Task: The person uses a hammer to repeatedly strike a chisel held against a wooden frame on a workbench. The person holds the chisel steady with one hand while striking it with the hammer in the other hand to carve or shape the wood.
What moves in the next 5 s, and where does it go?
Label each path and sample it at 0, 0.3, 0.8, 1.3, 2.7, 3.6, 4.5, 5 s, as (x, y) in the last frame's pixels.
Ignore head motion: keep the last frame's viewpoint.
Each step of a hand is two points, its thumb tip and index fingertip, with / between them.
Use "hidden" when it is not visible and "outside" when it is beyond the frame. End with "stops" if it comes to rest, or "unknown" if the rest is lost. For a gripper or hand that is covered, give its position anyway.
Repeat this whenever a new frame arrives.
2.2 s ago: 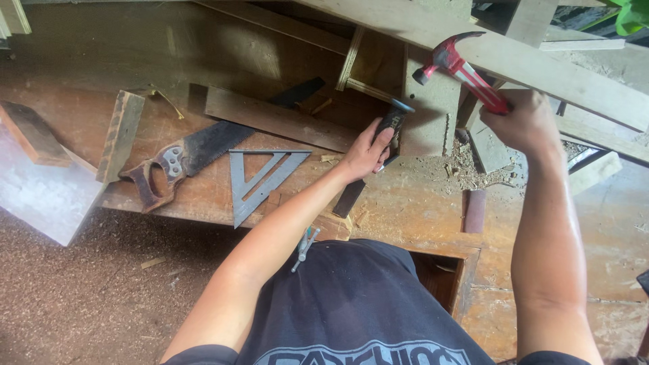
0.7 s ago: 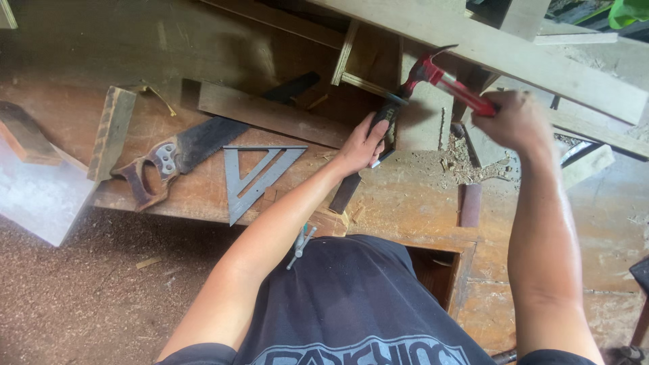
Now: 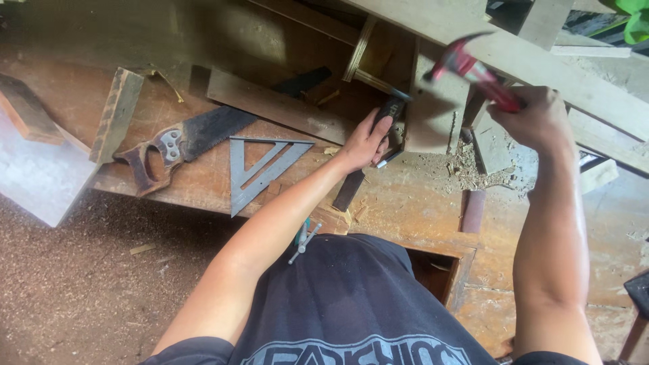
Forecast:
red claw hammer: (477, 72) (486, 58) (458, 79) (455, 81) (466, 76) (462, 76) (468, 54) (455, 60)
black-handled chisel: (387, 116) (391, 116) (393, 116) (392, 115) (367, 101) (376, 102) (382, 108) (381, 110)
left hand: (391, 120)/(395, 121) (392, 123)/(397, 124) (396, 122)/(399, 123) (395, 121)/(396, 124) (368, 102)/(374, 108) (377, 109)/(382, 105) (384, 115)/(385, 112) (383, 116)/(385, 117)
right hand: (490, 114)/(496, 105) (488, 103)/(498, 101) (482, 115)/(488, 102) (477, 112)/(486, 103) (472, 116)/(480, 107) (472, 116)/(482, 109) (469, 95)/(478, 91) (463, 97)/(469, 90)

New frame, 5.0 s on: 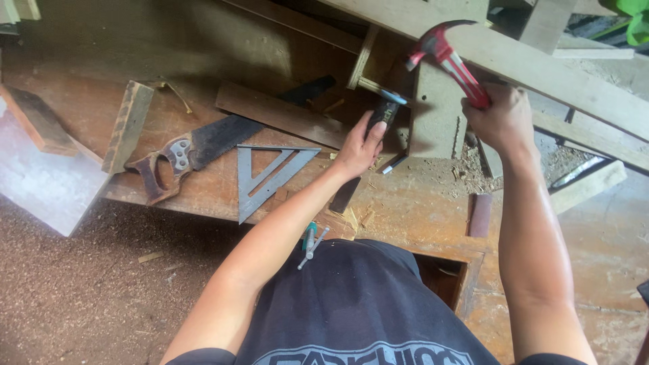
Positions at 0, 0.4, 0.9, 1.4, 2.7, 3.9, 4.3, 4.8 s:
red claw hammer: (455, 68) (434, 79) (463, 58) (450, 69) (430, 84) (456, 68) (469, 44) (441, 73)
black-handled chisel: (382, 118) (383, 118) (377, 117) (375, 115) (373, 124) (370, 125) (372, 125) (365, 119)
left hand: (385, 123)/(387, 124) (386, 123)/(388, 122) (379, 123)/(382, 122) (377, 119)/(381, 120) (375, 129)/(379, 131) (373, 129)/(376, 131) (373, 129)/(377, 130) (369, 124)/(371, 124)
right hand: (464, 104)/(470, 97) (464, 104)/(469, 100) (473, 99)/(478, 89) (471, 101)/(477, 93) (464, 114)/(484, 111) (480, 108)/(499, 108) (491, 97)/(501, 101) (482, 111)/(492, 104)

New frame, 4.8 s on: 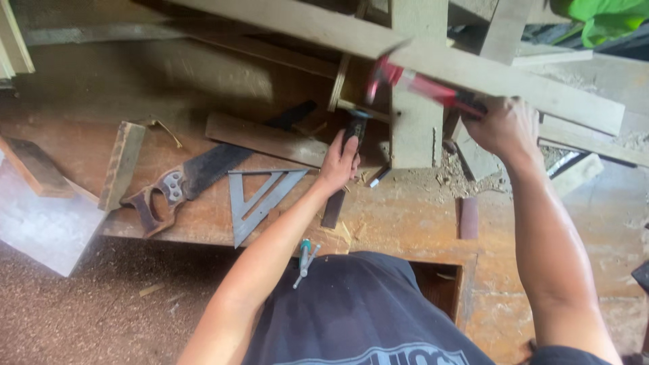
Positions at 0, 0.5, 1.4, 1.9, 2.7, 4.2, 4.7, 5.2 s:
red claw hammer: (422, 87) (414, 98) (419, 98) (431, 77) (423, 82) (427, 86) (426, 88) (438, 80)
right hand: (464, 120)/(472, 113) (453, 126)/(468, 123) (462, 119)/(474, 113) (458, 123)/(472, 118) (464, 119)/(473, 116) (459, 122)/(476, 124) (459, 124)/(477, 126) (466, 123)/(481, 126)

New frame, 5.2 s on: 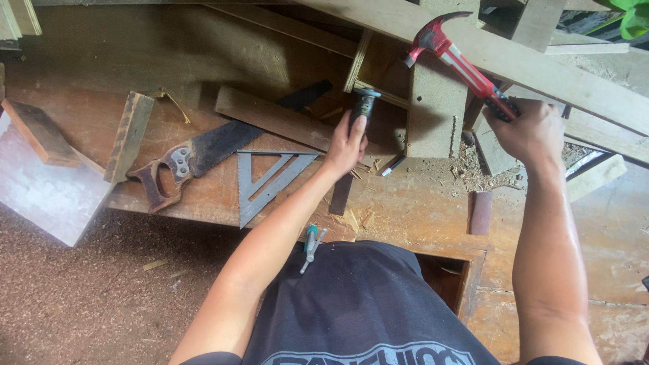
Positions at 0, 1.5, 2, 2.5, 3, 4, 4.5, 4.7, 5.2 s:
red claw hammer: (459, 64) (462, 54) (436, 77) (455, 62) (437, 80) (441, 68) (439, 57) (430, 65) (426, 71)
black-handled chisel: (360, 114) (370, 115) (370, 115) (364, 111) (371, 115) (353, 101) (358, 101) (356, 100) (359, 109)
left hand: (363, 119)/(368, 122) (373, 121)/(376, 119) (374, 121)/(376, 120) (369, 118)/(371, 115) (373, 122)/(375, 121) (356, 104)/(359, 106) (359, 103)/(365, 106) (358, 104)/(365, 105) (358, 114)/(364, 117)
right hand: (486, 112)/(502, 116) (480, 105)/(497, 107) (471, 113)/(487, 114) (479, 105)/(496, 109) (478, 106)/(495, 110) (470, 109)/(486, 108) (466, 101)/(482, 107) (464, 104)/(481, 109) (460, 105)/(480, 111)

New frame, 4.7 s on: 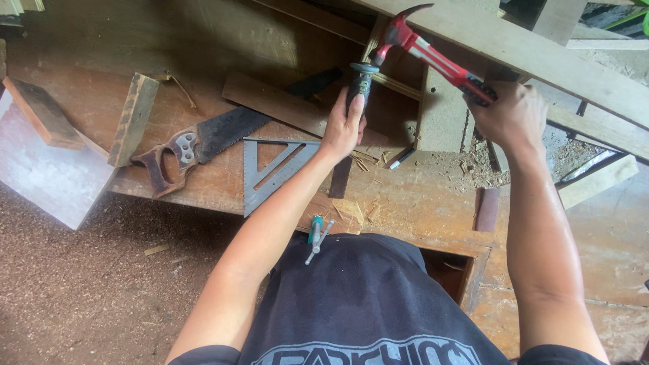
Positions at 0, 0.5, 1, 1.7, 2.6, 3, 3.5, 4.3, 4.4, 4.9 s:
red claw hammer: (434, 59) (429, 65) (444, 52) (453, 61) (436, 65) (436, 71) (466, 39) (458, 49) (441, 66) (441, 70)
black-handled chisel: (358, 93) (360, 102) (378, 98) (377, 100) (372, 99) (373, 102) (375, 106) (374, 111) (374, 106) (375, 105)
left hand: (360, 97)/(367, 99) (360, 107)/(366, 111) (378, 104)/(383, 106) (378, 104)/(381, 105) (377, 105)/(379, 109) (377, 107)/(379, 111) stops
right hand: (467, 99)/(484, 105) (462, 100)/(483, 107) (471, 97)/(489, 99) (480, 100)/(498, 103) (475, 104)/(488, 102) (486, 100)/(497, 102) (484, 92)/(499, 88) (491, 89)/(509, 88) (487, 97)/(501, 89) (487, 99)/(499, 98)

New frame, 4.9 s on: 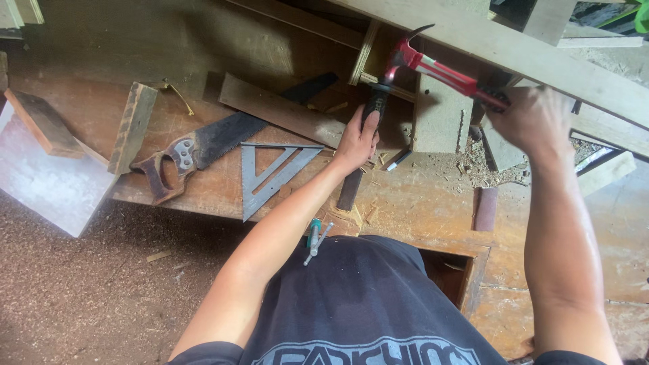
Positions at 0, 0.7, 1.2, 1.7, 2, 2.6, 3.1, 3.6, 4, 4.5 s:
red claw hammer: (439, 72) (469, 33) (446, 66) (435, 67) (438, 67) (420, 87) (421, 87) (419, 85) (420, 87) (424, 89)
left hand: (375, 113)/(378, 116) (375, 116)/(377, 117) (374, 117)/(377, 121) (376, 117)/(378, 120) (375, 118)/(379, 121) (373, 114)/(376, 118) (381, 118)/(378, 118) (383, 127)/(376, 121) stops
right hand: (486, 100)/(499, 98) (488, 87)/(503, 88) (483, 95)/(498, 89) (476, 96)/(494, 93) (477, 95)/(496, 88) (442, 124)/(461, 126) (438, 118)/(460, 125) (436, 118)/(455, 119) (437, 124)/(455, 127) (443, 126)/(453, 129)

